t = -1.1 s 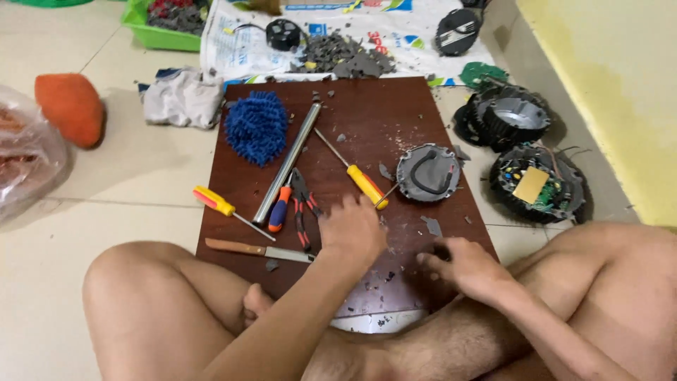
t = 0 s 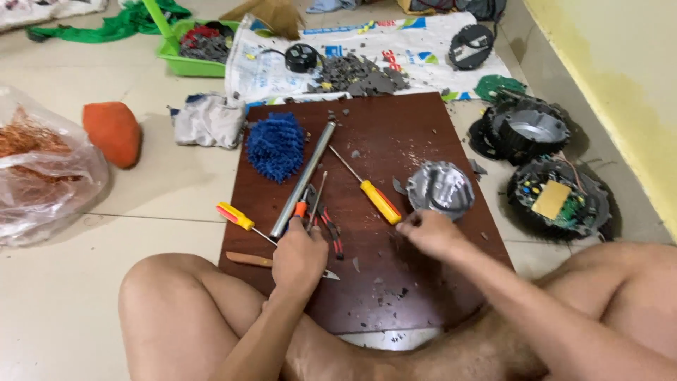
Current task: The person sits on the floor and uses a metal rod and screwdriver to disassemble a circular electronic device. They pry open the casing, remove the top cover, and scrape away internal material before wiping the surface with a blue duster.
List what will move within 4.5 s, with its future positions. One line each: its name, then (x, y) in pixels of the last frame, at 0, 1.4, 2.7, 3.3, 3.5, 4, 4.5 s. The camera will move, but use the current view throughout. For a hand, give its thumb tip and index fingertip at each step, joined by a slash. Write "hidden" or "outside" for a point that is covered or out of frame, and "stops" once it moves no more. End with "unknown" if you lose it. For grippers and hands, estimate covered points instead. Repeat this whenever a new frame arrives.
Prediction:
blue chenille duster: (275, 146) (352, 170) (475, 222) (477, 257) (477, 257) (477, 257) (468, 259)
large yellow-handled screwdriver: (370, 192) hidden (306, 193) stops
thin blue-handled screwdriver: (314, 212) (240, 227) stops
red and black pliers: (325, 220) (325, 220) (291, 193) (284, 220) stops
left hand: (315, 231)/(306, 229) (380, 209)/(379, 191) (322, 218)/(284, 203) (339, 243)/(319, 235) (338, 246)/(320, 237) (346, 251)/(335, 246) (324, 239)/(327, 236)
right hand: (397, 226)/(404, 229) (387, 157)/(363, 174) (477, 242)/(505, 224) (397, 247)/(408, 253) (421, 246)/(408, 246) (537, 186)/(566, 183) (465, 260)/(478, 239)

